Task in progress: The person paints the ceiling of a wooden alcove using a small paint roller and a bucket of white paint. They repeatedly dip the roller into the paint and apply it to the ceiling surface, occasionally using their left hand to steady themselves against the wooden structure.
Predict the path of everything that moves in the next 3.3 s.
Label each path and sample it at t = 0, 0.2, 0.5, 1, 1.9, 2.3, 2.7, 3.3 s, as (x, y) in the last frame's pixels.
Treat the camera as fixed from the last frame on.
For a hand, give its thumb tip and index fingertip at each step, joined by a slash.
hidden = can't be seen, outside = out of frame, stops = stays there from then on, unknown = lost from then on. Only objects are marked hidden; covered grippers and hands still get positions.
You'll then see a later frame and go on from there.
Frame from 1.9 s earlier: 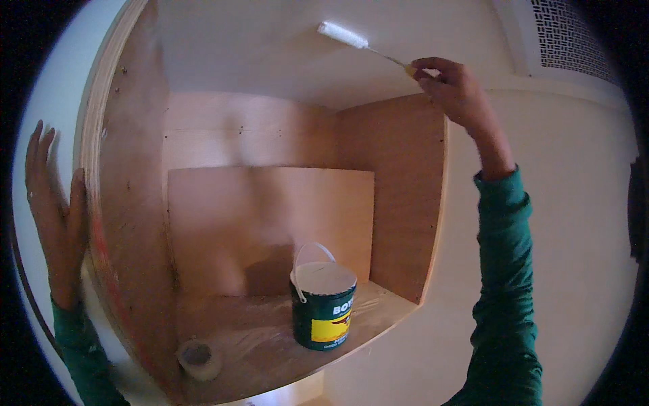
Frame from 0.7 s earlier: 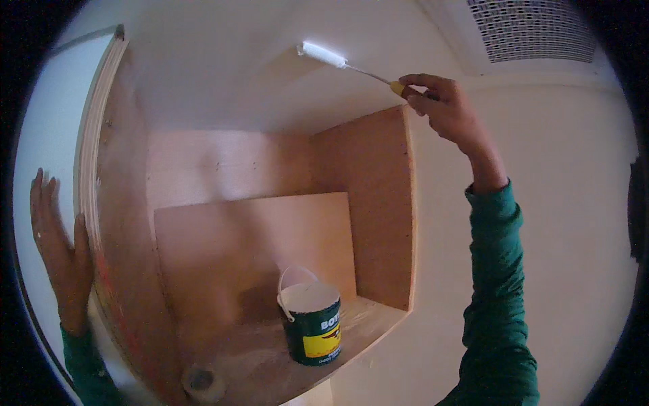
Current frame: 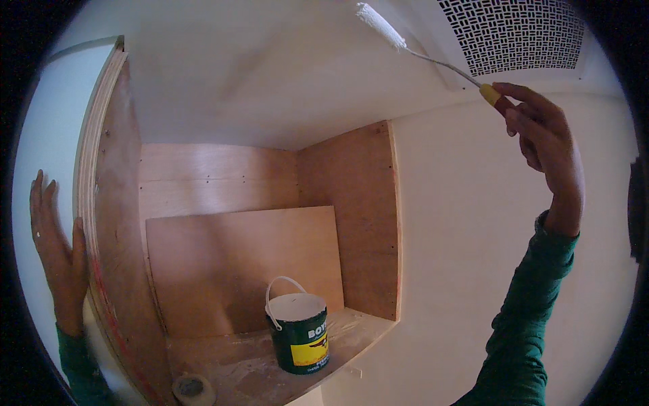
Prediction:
small paint roller with yellow handle: (418, 55) (416, 43) (413, 41) (413, 35) (256, 125) (256, 123) (309, 86) (403, 45)
right hand: (508, 106)/(499, 87) (508, 95)/(498, 75) (509, 84)/(496, 66) (511, 80)/(498, 61) (274, 136)/(275, 133) (278, 138)/(278, 130) (356, 102)/(358, 94) (502, 86)/(490, 68)

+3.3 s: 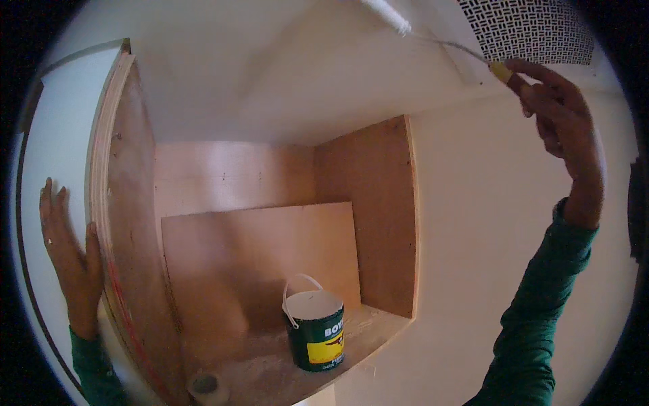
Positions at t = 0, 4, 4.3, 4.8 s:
small paint roller with yellow handle: (426, 40) (346, 293) (343, 284) (335, 282)
right hand: (528, 85)/(515, 65) (414, 319)/(405, 312) (406, 328)/(396, 325) (394, 333)/(386, 327)

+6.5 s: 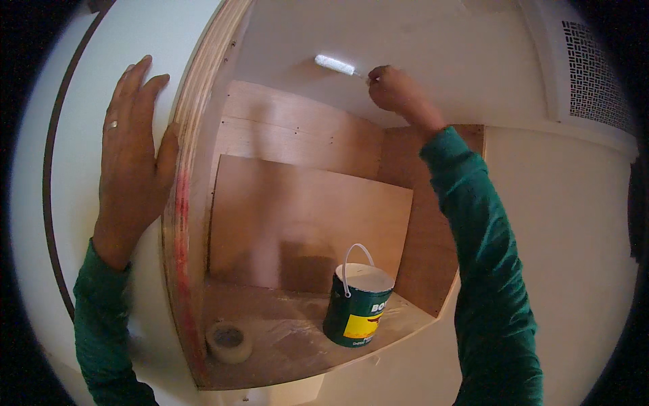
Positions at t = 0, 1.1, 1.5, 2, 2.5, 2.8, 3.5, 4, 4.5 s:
small paint roller with yellow handle: (353, 72) (540, 41) (532, 39) (416, 46) (340, 78) (378, 60) (534, 34) (547, 52) (554, 54)
left hand: (159, 121)/(161, 74) (177, 118)/(172, 74) (177, 119)/(171, 75) (176, 122)/(174, 73) (176, 120)/(177, 70) (171, 118)/(171, 69) (172, 120)/(170, 73) (179, 117)/(172, 72) (176, 116)/(166, 73)

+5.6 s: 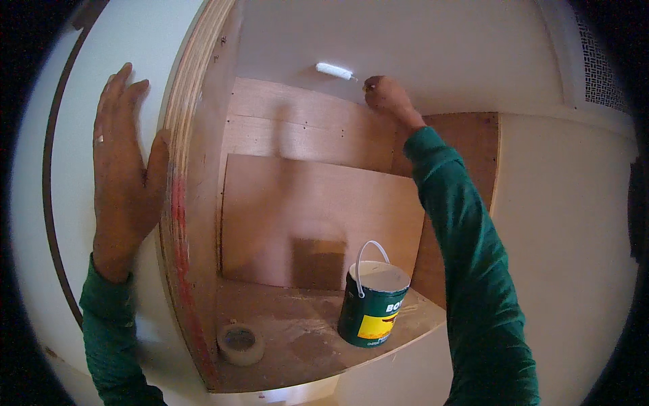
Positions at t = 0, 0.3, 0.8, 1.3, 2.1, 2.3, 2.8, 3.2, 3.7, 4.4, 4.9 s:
small paint roller with yellow handle: (350, 76) (373, 67) (506, 24) (534, 19) (342, 75) (362, 59) outside outside outside (330, 69) outside
right hand: (370, 92)/(370, 90) (400, 88)/(398, 85) (580, 83)/(569, 65) unknown

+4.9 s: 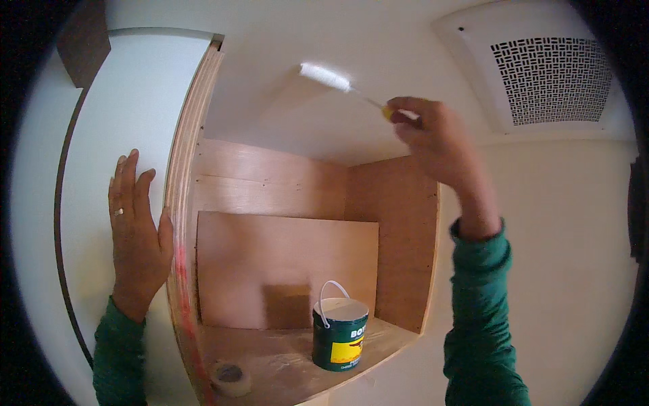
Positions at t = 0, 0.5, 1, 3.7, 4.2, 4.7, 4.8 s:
small paint roller with yellow handle: (352, 89) (443, 46) (377, 77) (354, 289) (369, 302) (359, 314) (364, 301)
right hand: (399, 123)/(393, 105) (544, 114)/(530, 81) (449, 108)/(440, 92) (402, 289)/(395, 280) (431, 309)/(422, 301) (420, 336)/(409, 330) (420, 336)/(409, 329)

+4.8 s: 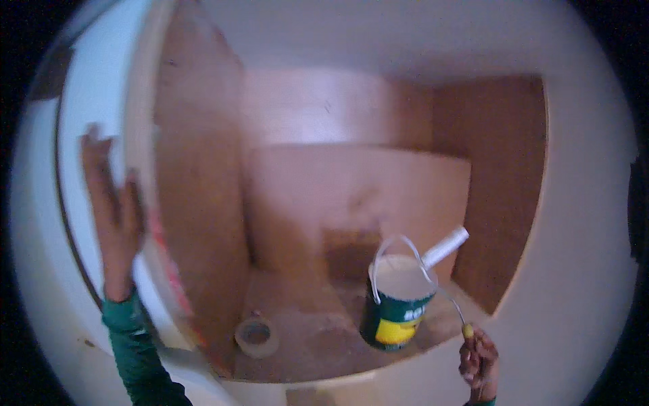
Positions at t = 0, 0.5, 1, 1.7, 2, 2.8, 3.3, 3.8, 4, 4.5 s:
small paint roller with yellow handle: (432, 273) (405, 54) outside outside hidden outside hidden (309, 18) outside hidden
left hand: (116, 171)/(95, 129) (137, 170)/(130, 134) (134, 170)/(129, 131) unknown
right hand: (480, 340)/(472, 324) (507, 200)/(503, 148) unknown

